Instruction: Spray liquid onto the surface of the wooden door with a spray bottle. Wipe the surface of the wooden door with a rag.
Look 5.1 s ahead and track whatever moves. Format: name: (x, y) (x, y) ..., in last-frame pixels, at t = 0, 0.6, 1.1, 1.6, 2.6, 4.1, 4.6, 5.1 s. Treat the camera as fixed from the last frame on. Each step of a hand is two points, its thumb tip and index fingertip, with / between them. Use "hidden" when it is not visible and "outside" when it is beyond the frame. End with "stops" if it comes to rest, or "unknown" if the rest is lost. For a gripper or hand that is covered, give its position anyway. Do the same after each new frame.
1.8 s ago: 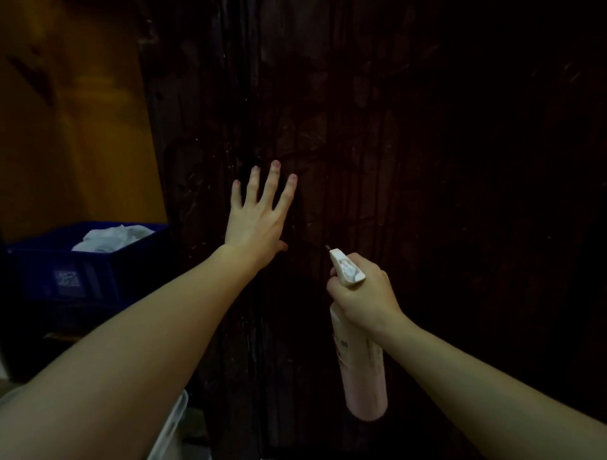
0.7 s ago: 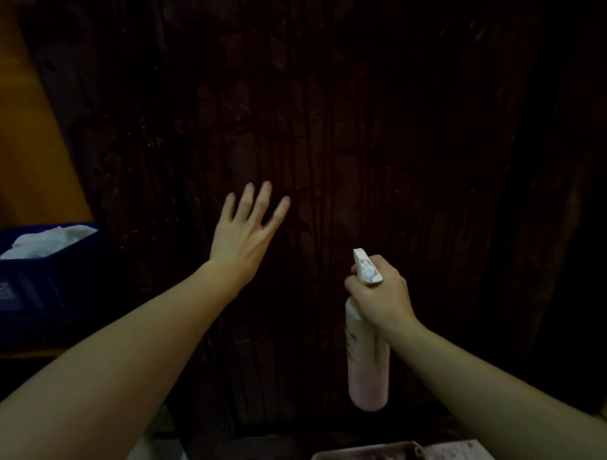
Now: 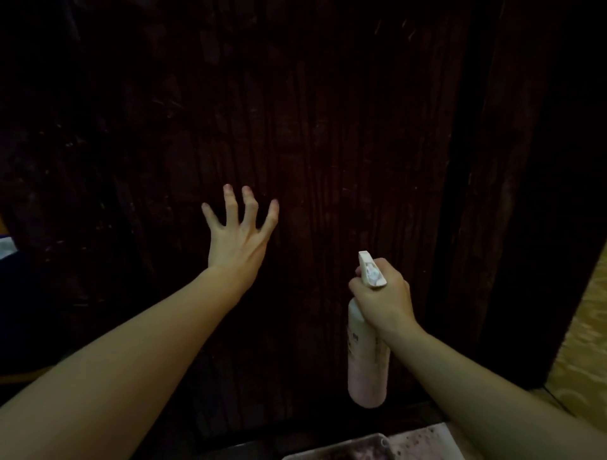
white spray bottle: (368, 340) (380, 362) (395, 403) (418, 429) outside outside outside hidden
brown rag: hidden outside outside outside outside outside (357, 450) (345, 280)
left hand: (261, 255)/(272, 195) (297, 280)/(316, 227) (337, 326)/(349, 287) (359, 360)/(369, 325) (352, 389)/(357, 348) (335, 385)/(349, 351) (329, 381)/(340, 342) (303, 273)/(308, 247)
right hand: (353, 280)/(356, 277) (360, 312)/(365, 310) (375, 365)/(379, 360) (397, 410)/(404, 403) outside outside (357, 421)/(357, 427) (352, 260)/(348, 249)

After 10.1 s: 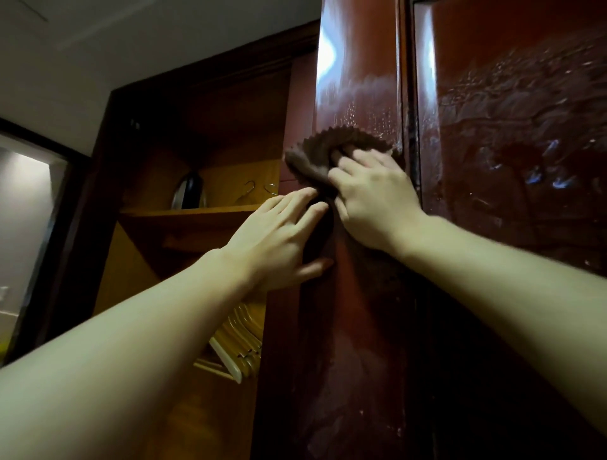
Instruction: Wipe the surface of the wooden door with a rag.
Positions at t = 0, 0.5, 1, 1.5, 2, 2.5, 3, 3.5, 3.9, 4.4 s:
brown rag: (341, 163) (346, 132) (368, 116) (393, 162) (428, 164) (439, 151) (460, 131) (474, 105) (477, 93) (537, 65)
left hand: (328, 260)/(316, 206) (333, 247)/(321, 192) (348, 228)/(329, 180) (360, 198)/(342, 159) (376, 184)/(360, 157) (402, 171)/(385, 143) (414, 164)/(407, 130) (417, 155)/(410, 123) (421, 152)/(415, 120) (454, 124)/(434, 100)
right hand: (336, 196)/(338, 186) (332, 167)/(330, 140) (349, 144)/(344, 109) (367, 196)/(366, 158) (412, 204)/(408, 167) (422, 196)/(412, 168) (447, 168)/(430, 131) (466, 122)/(436, 102) (448, 121)/(447, 92) (509, 80)/(510, 55)

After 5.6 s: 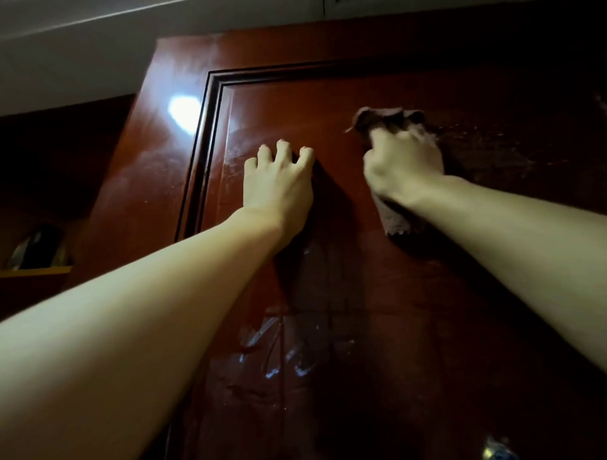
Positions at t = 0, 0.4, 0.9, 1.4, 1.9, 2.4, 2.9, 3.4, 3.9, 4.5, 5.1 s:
brown rag: (391, 138) (420, 126) (433, 128) (437, 140) (541, 145) (597, 148) outside outside outside outside (604, 230)
left hand: (292, 181)/(299, 144) (337, 164)/(330, 132) (381, 151)/(366, 132) (402, 156)/(375, 139) (428, 165)/(430, 129) (534, 165)/(508, 134) (588, 178)/(537, 135) outside/(595, 155) outside/(597, 147) (605, 211)/(531, 177) (494, 243)/(436, 208)
right hand: (372, 148)/(372, 124) (401, 133)/(395, 110) (416, 136)/(410, 120) (415, 150)/(407, 131) (532, 153)/(513, 139) (585, 158)/(560, 153) outside/(604, 136) outside outside outside/(594, 171) (593, 254)/(588, 258)

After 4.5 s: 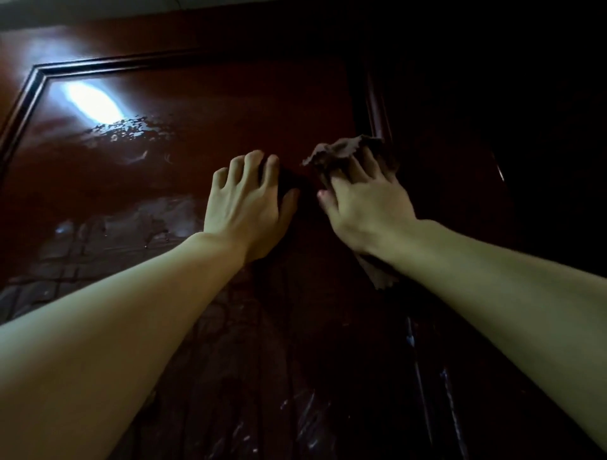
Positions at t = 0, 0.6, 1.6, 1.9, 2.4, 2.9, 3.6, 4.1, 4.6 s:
brown rag: (349, 166) (282, 205) (198, 214) (178, 193) (111, 222) (54, 243) (32, 208) outside outside
left hand: (295, 189)/(270, 160) (208, 219)/(188, 190) (124, 221)/(117, 191) (91, 227)/(86, 194) (25, 236)/(26, 201) outside outside outside outside
right hand: (319, 191)/(324, 154) (260, 225)/(283, 230) (176, 252)/(200, 221) (140, 228)/(177, 191) (74, 271)/(119, 231) (18, 295)/(68, 253) outside/(41, 202) outside outside

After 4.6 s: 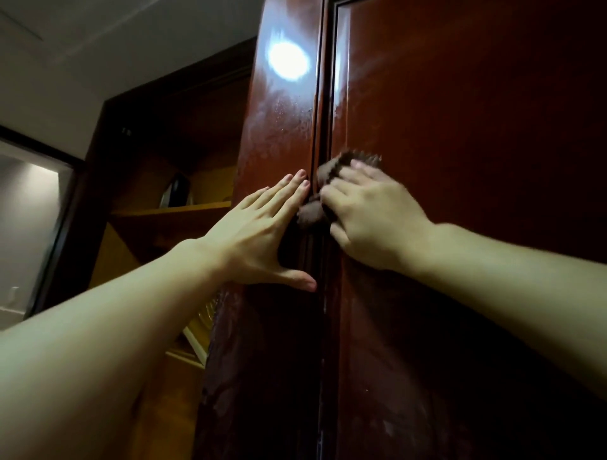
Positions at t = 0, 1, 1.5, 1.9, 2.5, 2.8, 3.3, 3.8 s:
brown rag: (337, 185) (374, 267) (439, 265) (492, 250) outside outside outside outside
left hand: (315, 287)/(306, 179) (337, 225)/(312, 196) (387, 213)/(353, 170) (431, 224)/(400, 184) (511, 225)/(481, 185) (543, 231)/(511, 188) outside/(574, 207) outside
right hand: (330, 222)/(332, 206) (379, 323)/(367, 289) (443, 322)/(429, 281) (481, 311)/(472, 278) outside/(594, 292) outside outside outside

